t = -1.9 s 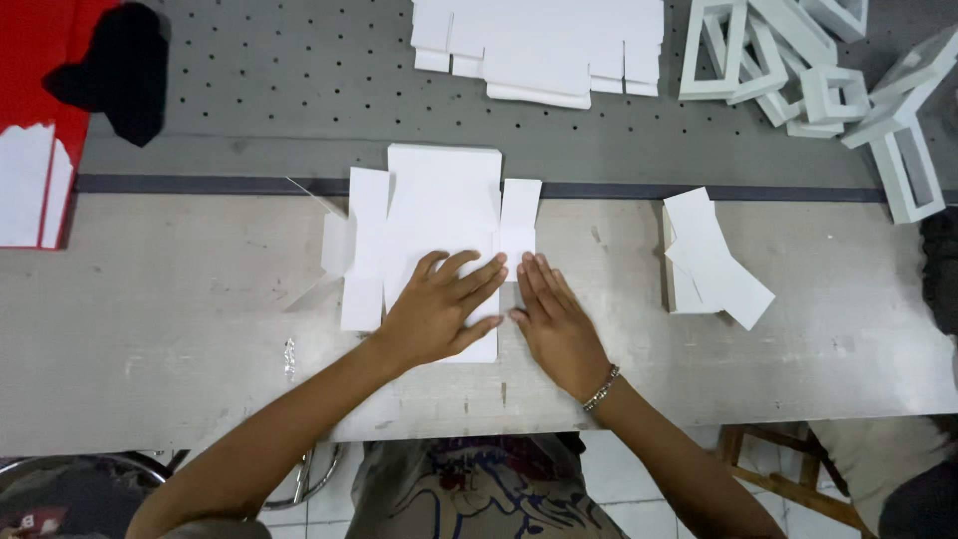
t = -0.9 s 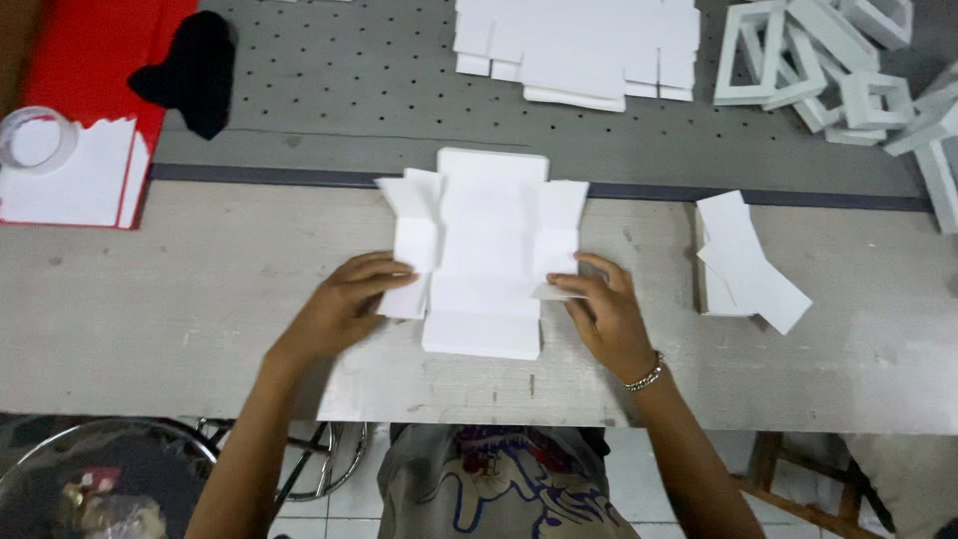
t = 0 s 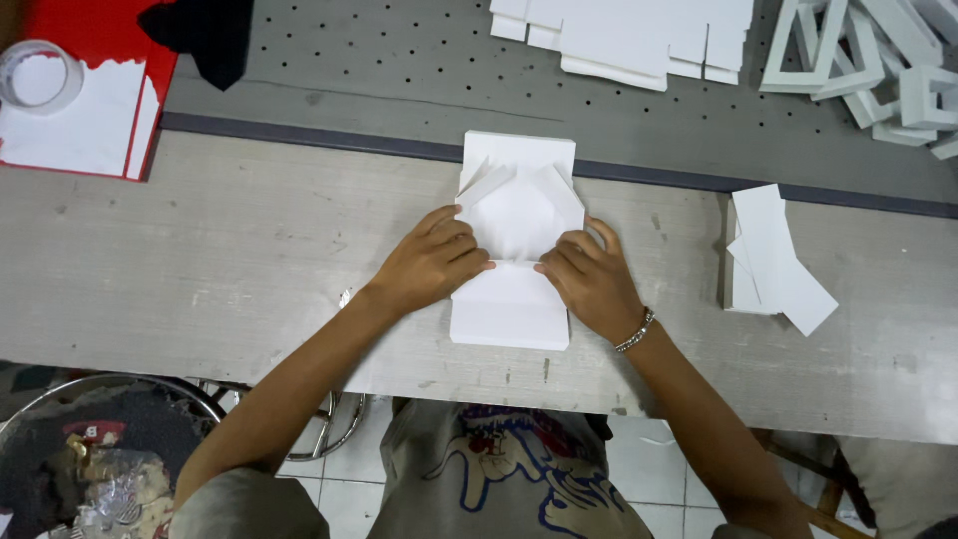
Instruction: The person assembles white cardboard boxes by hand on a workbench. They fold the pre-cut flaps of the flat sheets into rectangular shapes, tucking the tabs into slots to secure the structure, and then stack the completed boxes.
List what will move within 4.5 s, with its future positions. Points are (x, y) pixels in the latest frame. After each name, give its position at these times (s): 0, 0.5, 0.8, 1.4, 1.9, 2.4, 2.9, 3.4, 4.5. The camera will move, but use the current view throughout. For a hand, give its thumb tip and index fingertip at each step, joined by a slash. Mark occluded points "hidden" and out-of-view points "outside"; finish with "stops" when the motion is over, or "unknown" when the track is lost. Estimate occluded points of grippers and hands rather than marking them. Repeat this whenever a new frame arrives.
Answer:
left hand: (493, 262)/(486, 257) (489, 262)/(503, 262) (489, 261)/(500, 261) (491, 261)/(509, 263) (446, 272)/(501, 264) (460, 285)/(505, 272) (468, 275)/(490, 216) (481, 263)/(478, 243) (498, 254)/(507, 249)
right hand: (537, 263)/(544, 265) (536, 267)/(534, 267) (538, 269)/(532, 267) (538, 267)/(518, 260) (572, 324)/(523, 261) (551, 287)/(523, 270) (552, 257)/(570, 230) (546, 268)/(552, 244) (545, 260)/(537, 253)

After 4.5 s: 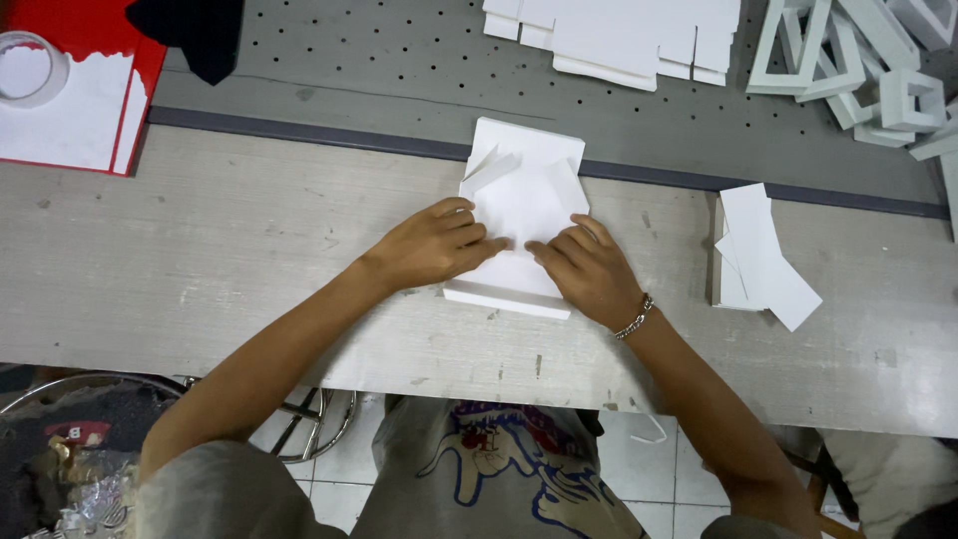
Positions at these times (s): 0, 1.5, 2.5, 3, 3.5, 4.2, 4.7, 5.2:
white cardboard box blank: (519, 222) (528, 227) (527, 229) (532, 227) (533, 229) (533, 223) (549, 231) (548, 232)
left hand: (492, 248)/(501, 243) (508, 252)/(517, 254) (454, 269)/(513, 254) (483, 269)/(507, 260) (483, 258)/(506, 221) (485, 245)/(482, 236) (507, 286)/(506, 273) (507, 288)/(504, 286)
right hand: (538, 254)/(530, 248) (547, 254)/(538, 251) (575, 335)/(537, 254) (559, 273)/(547, 270) (561, 253)/(591, 229) (547, 268)/(557, 254) (520, 281)/(524, 272) (520, 279)/(531, 273)

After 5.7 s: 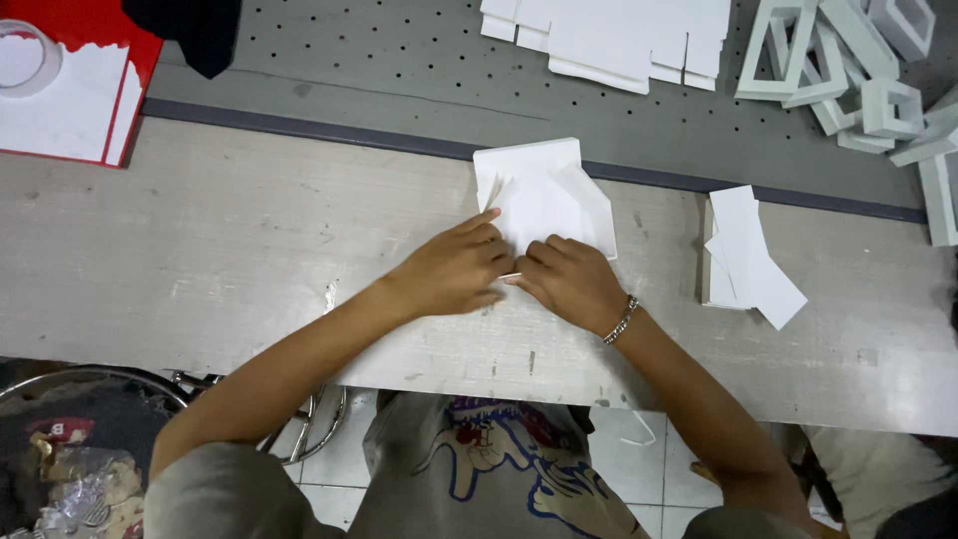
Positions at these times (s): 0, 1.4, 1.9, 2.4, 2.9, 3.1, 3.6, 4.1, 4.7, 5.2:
white cardboard box blank: (545, 234) (544, 260) (543, 249) (542, 245) (551, 257) (551, 256) (550, 260) (550, 261) (540, 253) (541, 255)
left hand: (502, 295)/(506, 272) (542, 339)/(541, 311) (554, 326)/(546, 289) (554, 315)/(555, 278) (520, 321)/(518, 309) (504, 297)/(494, 289) (503, 306)/(511, 308) (508, 297)/(516, 302) (512, 336)/(521, 318) (505, 300)/(525, 281)
right hand: (512, 276)/(524, 272) (574, 307)/(568, 299) (579, 310)/(563, 307) (542, 331)/(547, 307) (532, 316)/(527, 313) (527, 320)/(532, 314) (524, 328)/(527, 319) (522, 328)/(528, 319) (532, 323)/(535, 310) (595, 300)/(587, 282)

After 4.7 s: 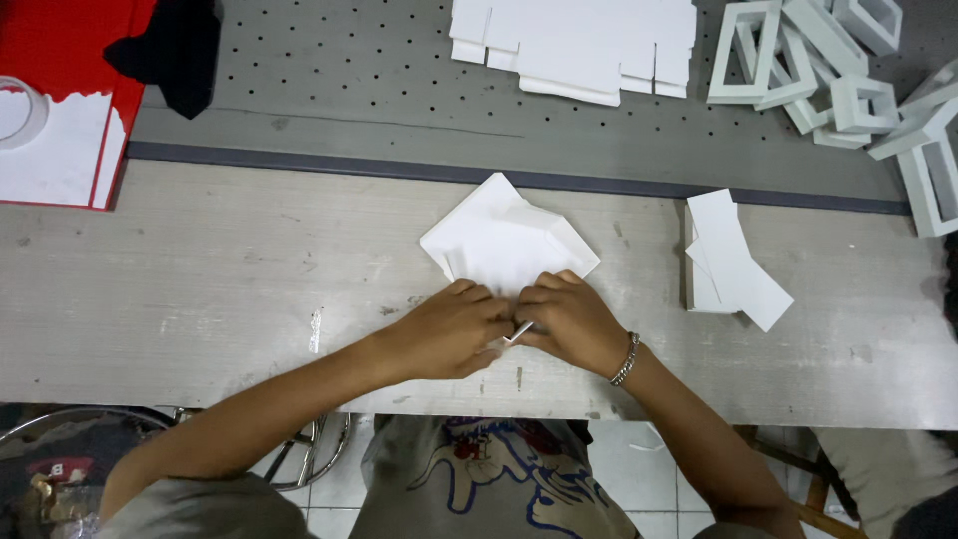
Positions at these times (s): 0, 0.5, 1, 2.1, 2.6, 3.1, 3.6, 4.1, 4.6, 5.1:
left hand: (496, 354)/(506, 335) (487, 319)/(506, 300) (469, 329)/(477, 319) (486, 285)/(495, 283) (453, 295)/(492, 285) (442, 291)/(493, 280) (461, 285)/(499, 270) (463, 291)/(478, 270) (476, 273)/(476, 266) (502, 304)/(510, 301)
right hand: (518, 339)/(520, 326) (579, 313)/(570, 296) (593, 276)/(575, 262) (528, 293)/(521, 280) (563, 330)/(523, 286) (557, 313)/(520, 291) (561, 290)/(538, 265) (539, 293)/(549, 267) (534, 288)/(556, 283) (520, 317)/(530, 307)

